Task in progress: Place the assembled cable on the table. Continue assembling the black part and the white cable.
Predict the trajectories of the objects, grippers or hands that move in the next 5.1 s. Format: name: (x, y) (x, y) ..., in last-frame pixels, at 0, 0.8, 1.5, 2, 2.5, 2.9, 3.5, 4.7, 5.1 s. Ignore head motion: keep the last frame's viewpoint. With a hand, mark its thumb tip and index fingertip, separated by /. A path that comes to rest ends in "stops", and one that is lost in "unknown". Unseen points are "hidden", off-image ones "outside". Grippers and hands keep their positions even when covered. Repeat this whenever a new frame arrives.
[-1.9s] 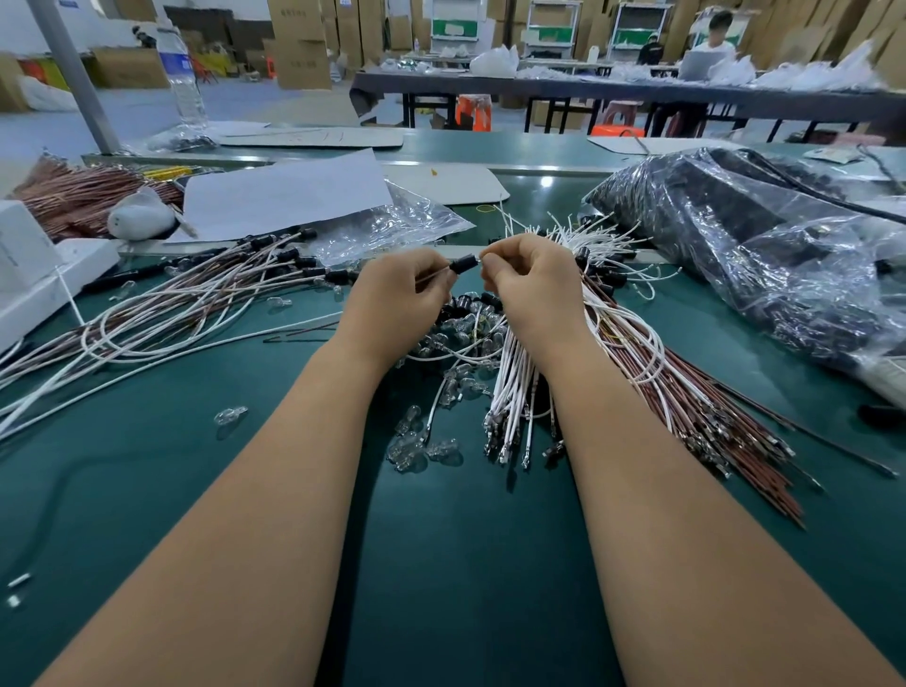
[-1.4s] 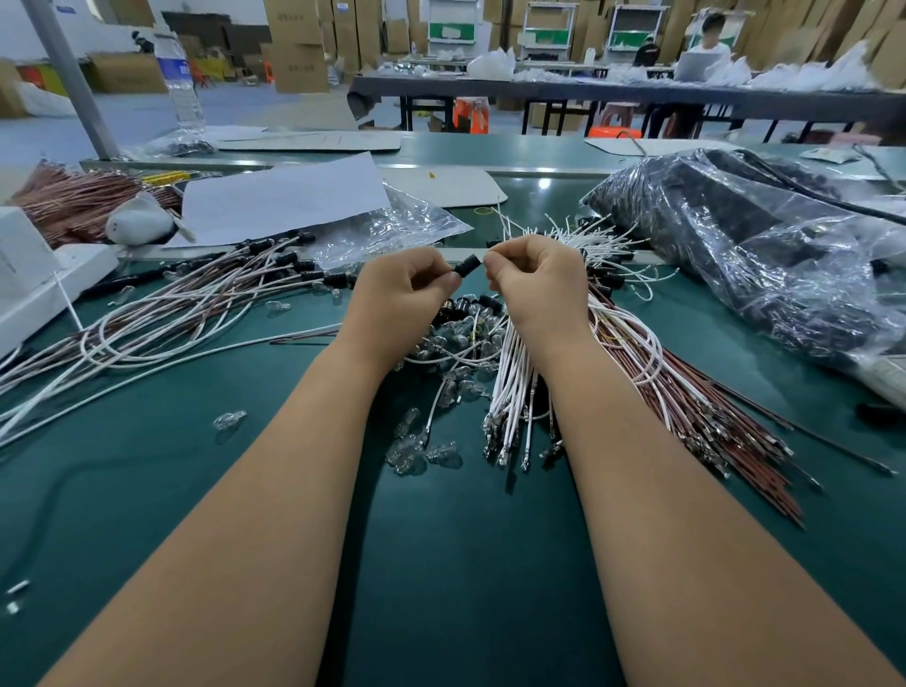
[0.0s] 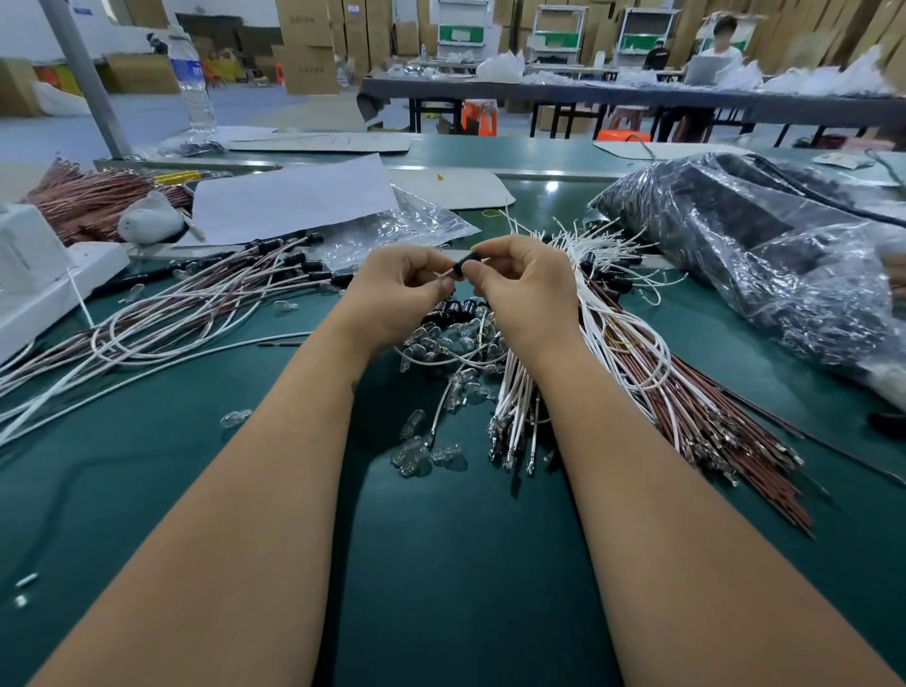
small black cylindrical socket: (463, 266) (459, 245) (460, 263) (463, 259) (459, 260) (447, 261) (459, 264) (471, 268) (458, 260)
white cable with metal terminals: (234, 344) (236, 337) (231, 335) (236, 337) (236, 337) (245, 328) (239, 332) stops
brown wire: (294, 344) (310, 325) (309, 328) (310, 330) (307, 330) (313, 314) (313, 322) (319, 334) (308, 336)
left hand: (450, 286)/(465, 278) (452, 268)/(452, 268) (455, 275)/(459, 276) (456, 273)/(456, 277) (446, 276)/(447, 282) (440, 277)/(453, 265) (453, 276)/(455, 280) (464, 288)/(453, 299) (451, 273)/(449, 275)
right hand: (464, 267)/(469, 256) (454, 257)/(459, 240) (463, 263)/(460, 258) (467, 255)/(471, 253) (460, 262)/(469, 253) (436, 281)/(446, 256) (459, 264)/(467, 256) (486, 259)/(482, 262) (465, 269)/(466, 273)

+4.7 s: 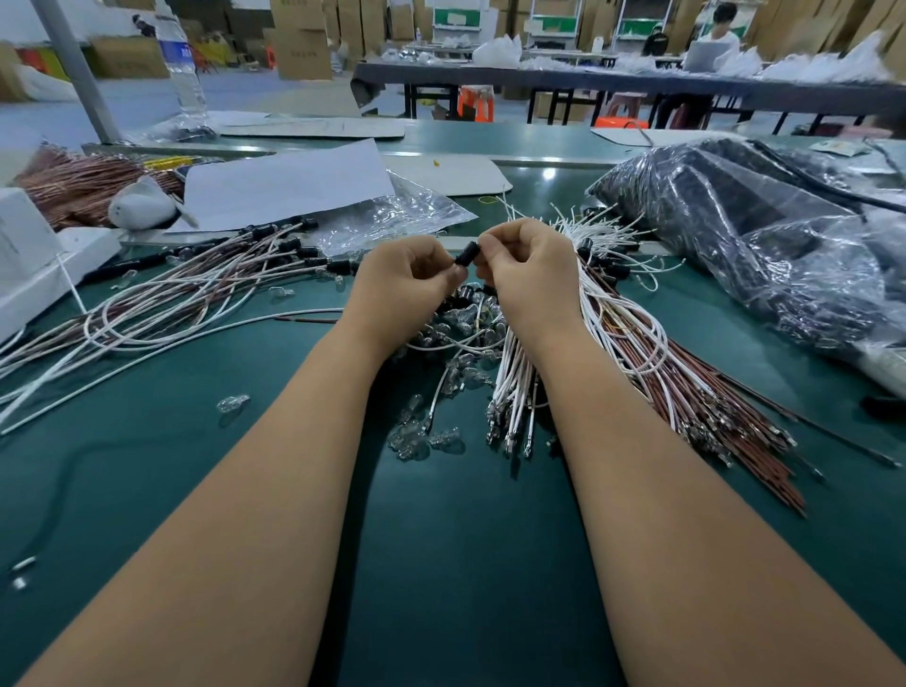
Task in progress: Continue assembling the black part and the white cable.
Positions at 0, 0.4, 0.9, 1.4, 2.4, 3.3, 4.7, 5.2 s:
small black cylindrical socket: (467, 254) (454, 245) (459, 255) (411, 221) (430, 245) (453, 258) (465, 268) (459, 265)
white cable with metal terminals: (234, 324) (232, 324) (229, 326) (210, 331) (219, 333) (224, 330) stops
brown wire: (314, 320) (303, 322) (294, 324) (277, 337) (278, 337) (284, 333) stops
left hand: (460, 274)/(449, 285) (447, 259)/(445, 261) (450, 276)/(460, 259) (400, 240)/(409, 238) (417, 256)/(428, 263) (435, 266)/(444, 268) (455, 277)/(452, 271) (448, 272)/(446, 272)
right hand: (482, 244)/(479, 247) (461, 254)/(462, 259) (464, 252)/(467, 245) (435, 282)/(439, 283) (456, 280)/(441, 276) (482, 238)/(481, 248) (480, 264)/(483, 265) (473, 252)/(478, 260)

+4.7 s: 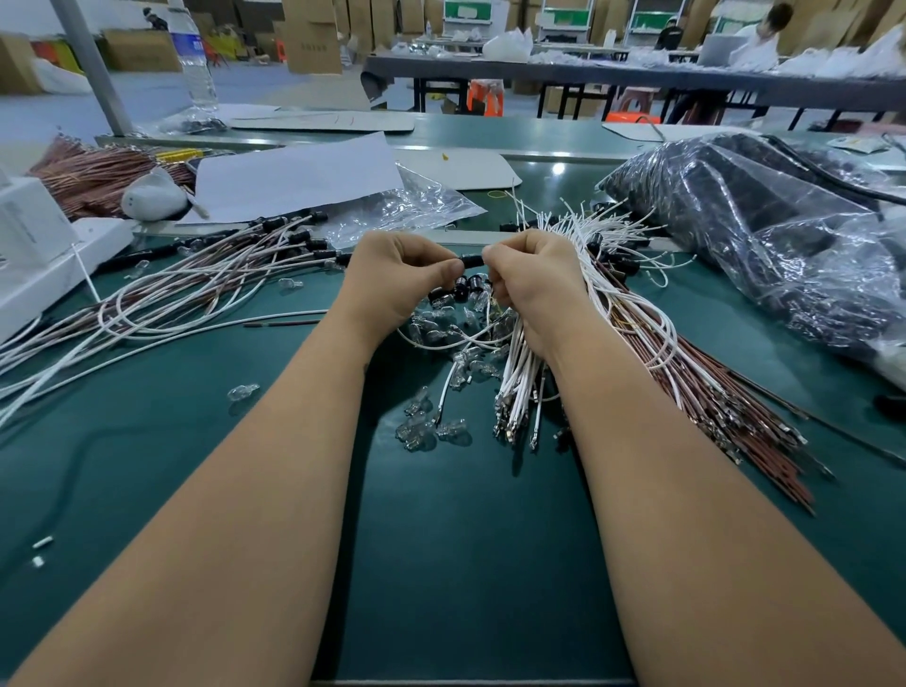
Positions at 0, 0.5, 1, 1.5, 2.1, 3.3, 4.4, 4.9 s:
small black cylindrical socket: (471, 261) (465, 258) (466, 254) (426, 214) (418, 211) (478, 242) (484, 243) (463, 243)
left hand: (461, 270)/(459, 264) (455, 265)/(453, 264) (455, 268)/(453, 264) (411, 234)/(422, 224) (417, 219)/(428, 212) (449, 262)/(456, 260) (457, 256)/(464, 258) (440, 252)/(452, 252)
right hand: (487, 257)/(490, 258) (480, 245)/(485, 253) (480, 247)/(483, 253) (513, 231)/(512, 230) (482, 241)/(476, 235) (465, 245)/(463, 242) (469, 241)/(470, 251) (488, 231)/(489, 227)

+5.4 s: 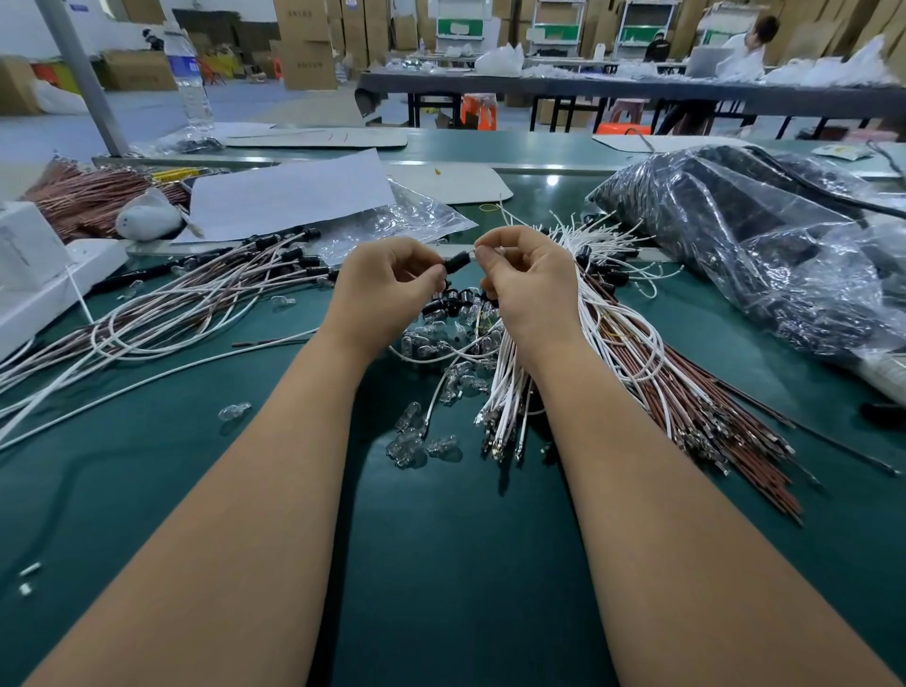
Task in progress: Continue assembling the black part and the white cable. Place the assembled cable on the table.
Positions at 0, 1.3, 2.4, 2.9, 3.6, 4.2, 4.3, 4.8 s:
small black cylindrical socket: (456, 262) (462, 250) (439, 250) (452, 265) (416, 244) (444, 267) (446, 267) (453, 273)
white cable with metal terminals: (234, 353) (232, 361) (238, 334) (230, 335) stops
left hand: (442, 273)/(444, 271) (457, 274)/(452, 265) (434, 261)/(441, 250) (435, 273)/(446, 270) (408, 253)/(416, 258) (428, 273)/(433, 270) (432, 272)/(434, 268) (439, 282)/(442, 277)
right hand: (476, 254)/(474, 248) (462, 259)/(466, 238) (469, 259)/(449, 246) (477, 240)/(478, 255) (465, 275)/(445, 273) (487, 261)/(468, 259) (486, 255)/(477, 257) (478, 263)/(475, 263)

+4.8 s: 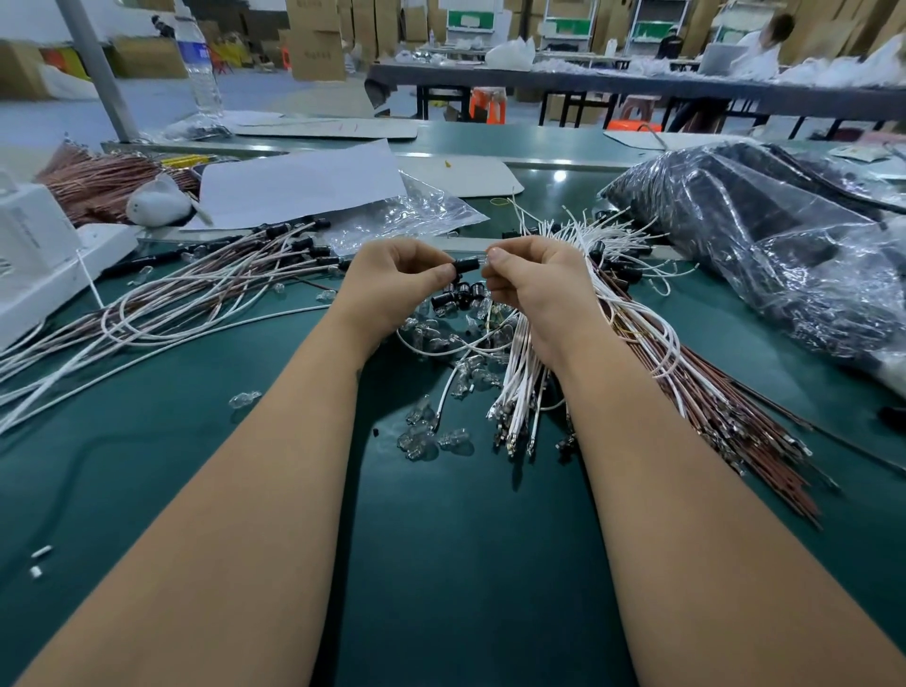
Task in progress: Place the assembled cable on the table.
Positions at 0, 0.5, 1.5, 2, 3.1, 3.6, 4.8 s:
small black cylindrical socket: (466, 265) (467, 258) (467, 263) (434, 221) (494, 248) (496, 242) (468, 249)
left hand: (451, 273)/(454, 268) (453, 264)/(453, 263) (456, 265)/(455, 262) (417, 238)/(428, 234) (469, 258)/(476, 270) (458, 259)/(470, 264) (459, 261)/(459, 249)
right hand: (490, 255)/(488, 255) (481, 256)/(483, 255) (481, 258)/(483, 265) (489, 249)/(484, 254) (470, 252)/(469, 262) (470, 245)/(471, 250) (499, 240)/(495, 229)

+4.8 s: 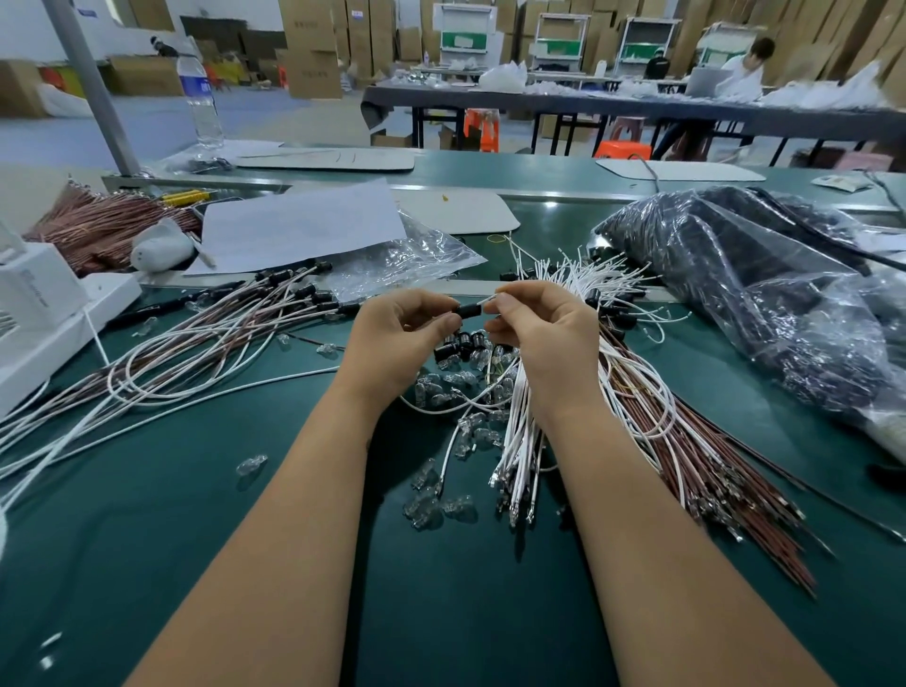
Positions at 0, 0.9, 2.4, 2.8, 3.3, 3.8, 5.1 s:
small black cylindrical socket: (469, 310) (477, 313) (496, 308) (498, 311) (496, 301) (499, 305) (493, 311)
white cable with metal terminals: (248, 385) (253, 391) (250, 397) (260, 393) (263, 396) (263, 392) (270, 388)
left hand: (460, 320)/(460, 310) (470, 324)/(463, 324) (456, 315)/(461, 319) (468, 324)/(475, 328) (465, 314)/(471, 320) (466, 320)/(470, 335) (473, 324)/(481, 336)
right hand: (498, 301)/(495, 294) (486, 306)/(490, 299) (484, 313)/(484, 311) (473, 318)/(475, 320) (479, 306)/(486, 305) (482, 308)/(486, 309) (473, 317)/(476, 319)

